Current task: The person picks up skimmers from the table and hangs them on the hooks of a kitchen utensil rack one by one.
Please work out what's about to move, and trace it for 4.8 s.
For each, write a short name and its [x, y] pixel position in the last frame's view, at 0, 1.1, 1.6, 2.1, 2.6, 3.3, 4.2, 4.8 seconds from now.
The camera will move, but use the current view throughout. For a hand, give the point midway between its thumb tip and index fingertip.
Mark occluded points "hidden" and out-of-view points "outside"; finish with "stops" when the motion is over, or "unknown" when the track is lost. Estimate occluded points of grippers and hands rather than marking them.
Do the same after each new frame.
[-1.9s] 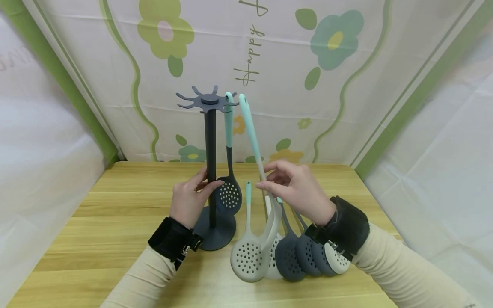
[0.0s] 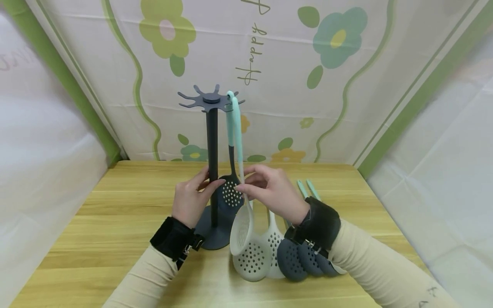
white skimmer with mint handle: [242, 174] [237, 163] stops
right hand: [238, 184] [233, 174] [232, 173] [229, 173] [238, 172] [274, 172] [308, 176] [320, 186]

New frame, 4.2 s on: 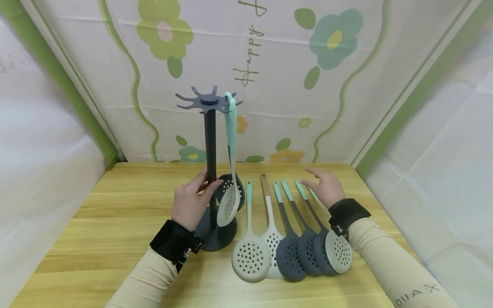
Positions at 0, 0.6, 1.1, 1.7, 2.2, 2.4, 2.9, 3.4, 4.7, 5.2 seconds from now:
white skimmer with mint handle: [327, 217] [327, 217] [327, 217] [327, 215] [328, 215] [327, 214] [327, 214] [329, 212] [333, 202] [335, 195]
right hand: [306, 176] [318, 186] [323, 203] [325, 210] [325, 217] [324, 219] [324, 220] [326, 217] [328, 199] [329, 191]

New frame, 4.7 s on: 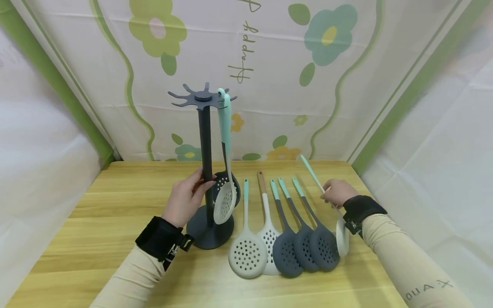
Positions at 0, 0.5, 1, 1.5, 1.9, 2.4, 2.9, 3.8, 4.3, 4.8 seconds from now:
white skimmer with mint handle: [328, 198] [329, 191] [327, 186] [323, 180] [319, 167] [308, 164] [294, 162] [279, 155] [271, 152] [265, 150]
right hand: [324, 196] [325, 188] [323, 182] [321, 177] [317, 166] [306, 162] [291, 162] [276, 158] [267, 155] [261, 152]

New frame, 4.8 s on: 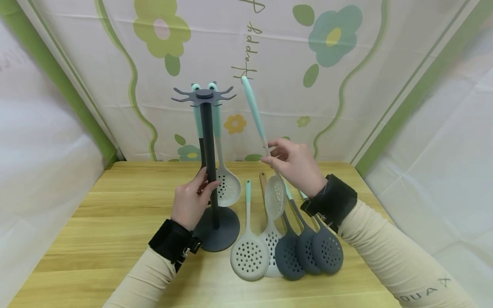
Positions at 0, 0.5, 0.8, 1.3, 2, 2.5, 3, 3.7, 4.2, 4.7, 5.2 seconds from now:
white skimmer with mint handle: [268, 151] [264, 151] [263, 152] [261, 152] [258, 153] [260, 153] [263, 153] [264, 153] [263, 155] [260, 156] [256, 159]
right hand: [264, 154] [261, 155] [260, 156] [259, 155] [255, 157] [256, 156] [258, 154] [260, 154] [258, 155] [255, 157] [250, 160]

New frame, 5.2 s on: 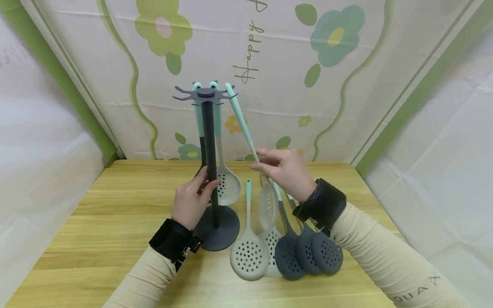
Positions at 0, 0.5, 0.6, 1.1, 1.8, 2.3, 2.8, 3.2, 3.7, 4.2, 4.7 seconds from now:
white skimmer with mint handle: [257, 158] [249, 162] [248, 162] [241, 162] [236, 159] [234, 157] [234, 156] [235, 156] [233, 156] stops
right hand: [251, 160] [243, 164] [241, 165] [236, 164] [230, 163] [227, 161] [228, 160] [229, 160] [228, 162] [239, 166] [256, 171]

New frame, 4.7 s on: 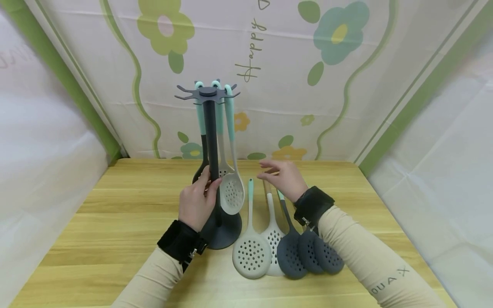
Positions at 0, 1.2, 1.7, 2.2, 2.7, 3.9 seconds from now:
right hand: [258, 170] [289, 181] [301, 190] [308, 199] [313, 207] [314, 215]

